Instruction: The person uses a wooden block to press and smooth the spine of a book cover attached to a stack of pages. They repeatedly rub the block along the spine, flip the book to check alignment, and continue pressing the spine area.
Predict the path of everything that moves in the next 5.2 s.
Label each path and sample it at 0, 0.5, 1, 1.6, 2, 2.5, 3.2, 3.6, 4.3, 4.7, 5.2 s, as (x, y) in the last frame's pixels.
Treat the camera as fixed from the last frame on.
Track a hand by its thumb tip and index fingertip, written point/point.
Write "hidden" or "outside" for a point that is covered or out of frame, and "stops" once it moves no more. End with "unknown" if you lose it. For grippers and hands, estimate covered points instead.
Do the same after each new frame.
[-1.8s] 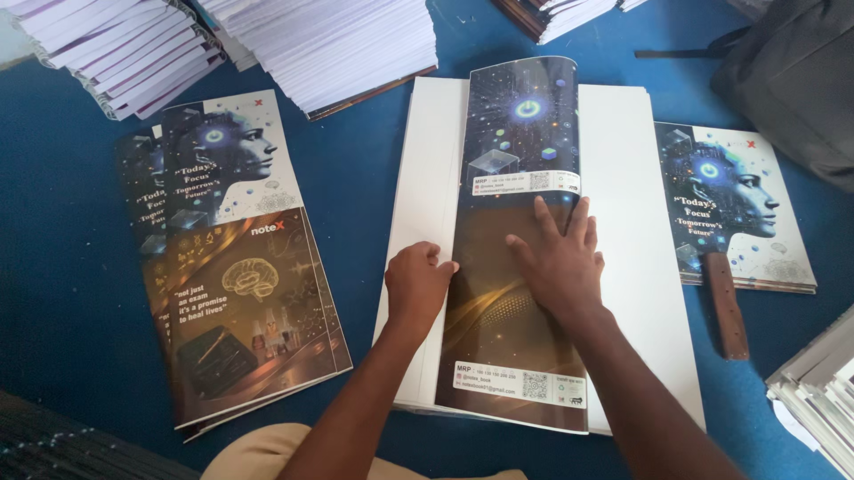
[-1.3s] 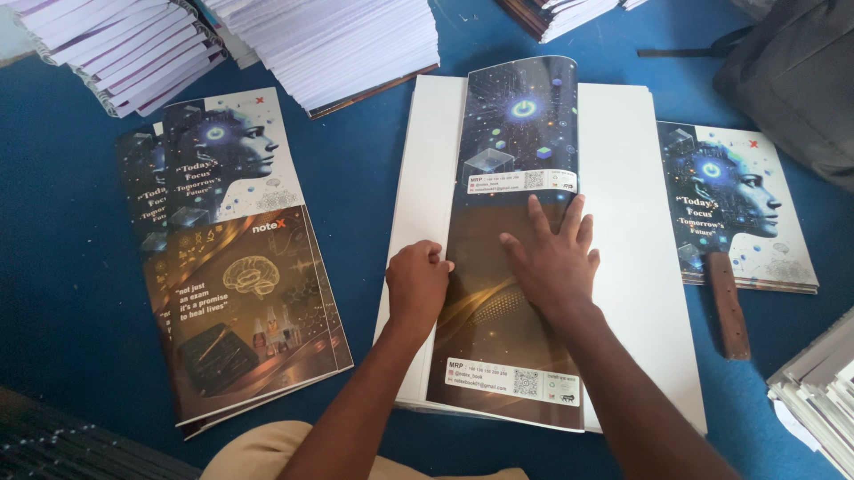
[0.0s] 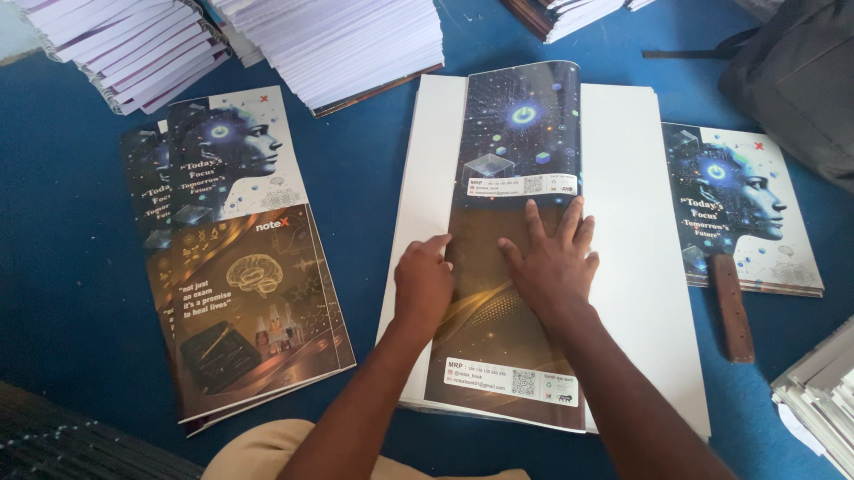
brown wooden block: (733, 308) (733, 308) (733, 308) (733, 308) (733, 308) (733, 308) (733, 308) (733, 308) (708, 303) (709, 304) (700, 291)
left hand: (445, 265)/(447, 236) (469, 247)/(469, 233) (500, 236)/(479, 196) (492, 232)/(472, 199) (491, 235)/(473, 207) (508, 231)/(488, 190) stops
right hand: (501, 243)/(531, 203) (500, 243)/(529, 204) (502, 245)/(527, 206) (503, 245)/(526, 208) (510, 248)/(552, 200) (516, 246)/(554, 203) (549, 237)/(565, 214) (586, 243)/(591, 220) (702, 286)/(723, 276) (697, 298)/(719, 295) (697, 288)/(715, 282)

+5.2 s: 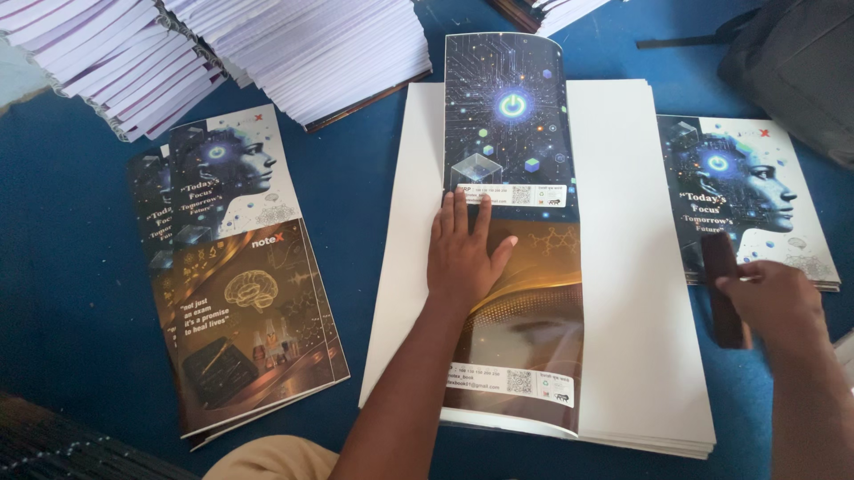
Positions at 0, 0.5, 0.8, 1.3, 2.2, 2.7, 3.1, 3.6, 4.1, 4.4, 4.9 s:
brown wooden block: (725, 291) (682, 259) (658, 255) (615, 246) (581, 265) (583, 241) (586, 222) (582, 200) (580, 184) (577, 176) (574, 160)
right hand: (725, 287)/(747, 278) (691, 245)/(693, 231) (644, 242)/(643, 224) (601, 253)/(602, 233) (581, 277)/(565, 259) (585, 254)/(569, 237) (583, 231)/(570, 218) (578, 211)/(568, 200) (575, 194)/(567, 184) (575, 189)/(566, 176) (572, 172)/(568, 162)

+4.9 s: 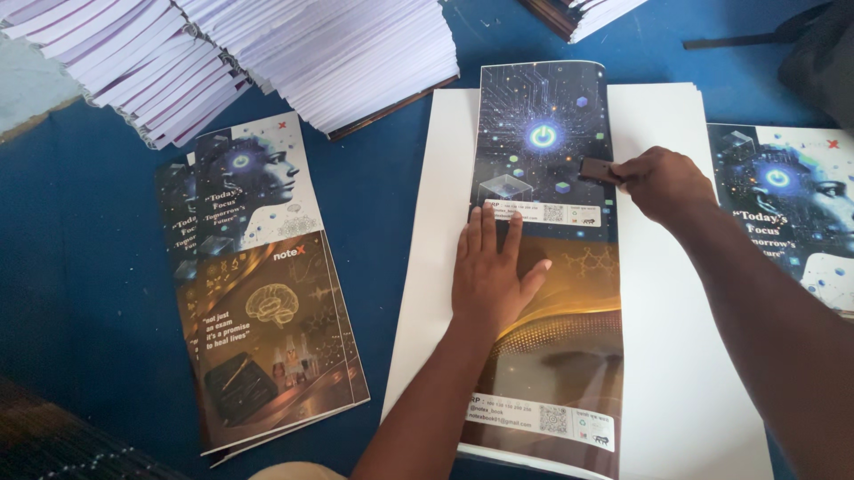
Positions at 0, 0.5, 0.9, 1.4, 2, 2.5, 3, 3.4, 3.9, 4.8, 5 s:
brown wooden block: (622, 176) (620, 160) (619, 147) (619, 129) (614, 112) (619, 117) (618, 143) (622, 156) (626, 169) (633, 216) (625, 237)
right hand: (617, 186)/(614, 174) (614, 170)/(608, 156) (615, 158)/(608, 144) (614, 138)/(612, 124) (609, 115)/(611, 105) (626, 121)/(614, 111) (624, 146)/(610, 135) (628, 160)/(616, 151) (637, 179)/(622, 162) (636, 221)/(620, 187) (627, 243)/(612, 209)

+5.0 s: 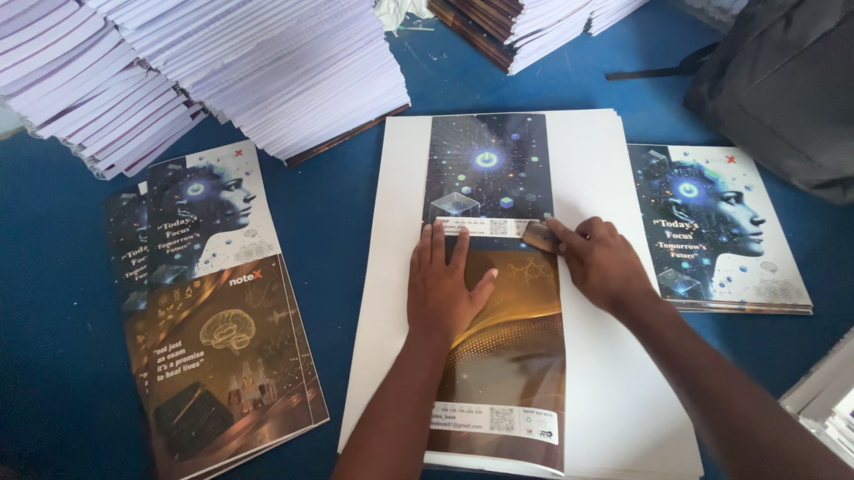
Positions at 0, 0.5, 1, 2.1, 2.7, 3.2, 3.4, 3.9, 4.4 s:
brown wooden block: (562, 247) (559, 282) (555, 304) (550, 357) (560, 401) (566, 427) (568, 433) (574, 450) (577, 455)
right hand: (564, 252)/(549, 222) (561, 284)/(541, 253) (557, 307)/(535, 273) (558, 362)/(528, 327) (562, 406)/(525, 368) (567, 429)/(528, 405) (572, 434)/(532, 413) (576, 452)/(538, 436) (578, 452)/(546, 444)

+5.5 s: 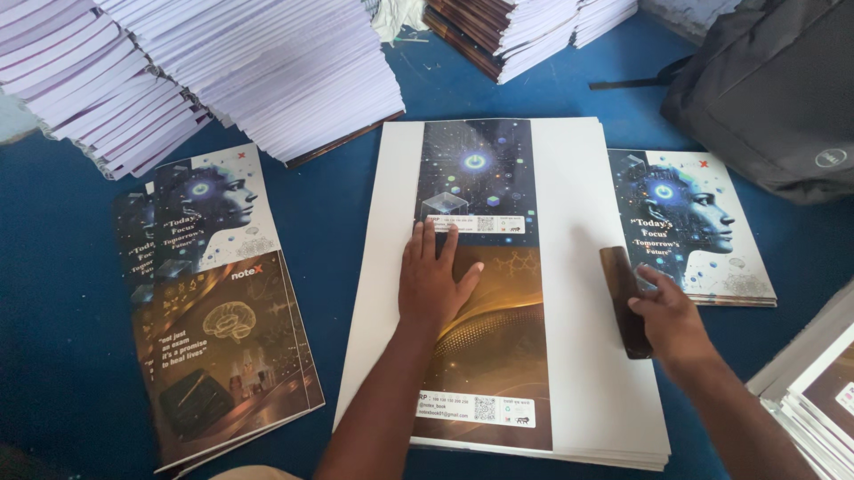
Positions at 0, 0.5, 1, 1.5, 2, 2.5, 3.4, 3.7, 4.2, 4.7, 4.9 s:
glossy blue and brown printed book cover: (478, 267) (477, 267) (478, 269) (476, 268) (475, 268) (475, 270) (476, 274) (474, 273) (473, 273) (465, 267) (457, 265)
brown wooden block: (626, 303) (666, 297) (665, 302) stops
left hand: (480, 267)/(451, 226) (479, 267)/(453, 225) (479, 267)/(453, 227) (477, 268)/(450, 226) (471, 264)/(443, 229) (456, 267)/(451, 245) (564, 290)/(466, 253) (544, 303)/(466, 255) (534, 291)/(486, 248) (505, 267)/(488, 224) (483, 258)/(472, 211)
right hand: (635, 299)/(640, 270) (673, 300)/(692, 276) (648, 297)/(694, 278) (593, 292)/(618, 268) (553, 308)/(562, 290) (553, 305)/(548, 293) (582, 270)/(541, 300) stops

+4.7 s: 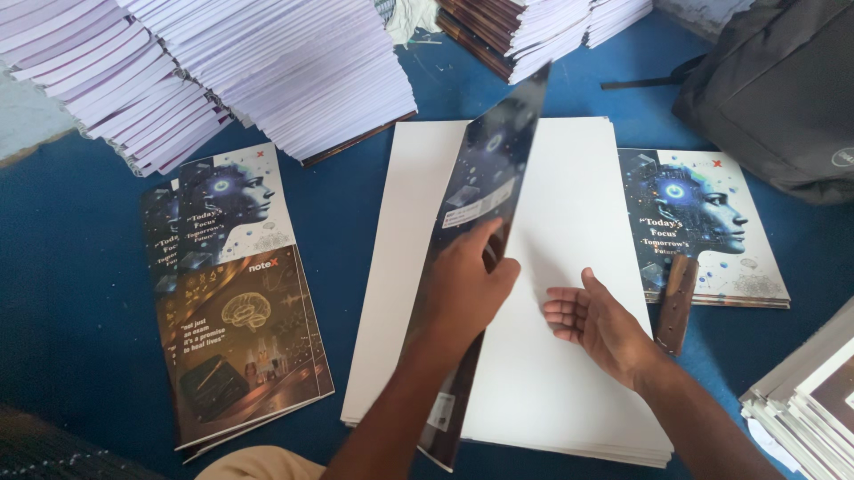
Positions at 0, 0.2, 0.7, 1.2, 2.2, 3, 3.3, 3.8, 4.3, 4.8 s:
glossy blue and brown printed book cover: (468, 263) (459, 260) (475, 268) (470, 300) (344, 307) (257, 291) (248, 282) (241, 269) (257, 279) (257, 279)
left hand: (507, 262)/(492, 221) (484, 253)/(476, 208) (444, 249)/(409, 193) (427, 299)/(392, 261) (284, 324)/(263, 284) (206, 288)/(187, 245) (197, 283)/(183, 251) (196, 265)/(175, 240) (245, 260)/(233, 240) (351, 276)/(336, 251)

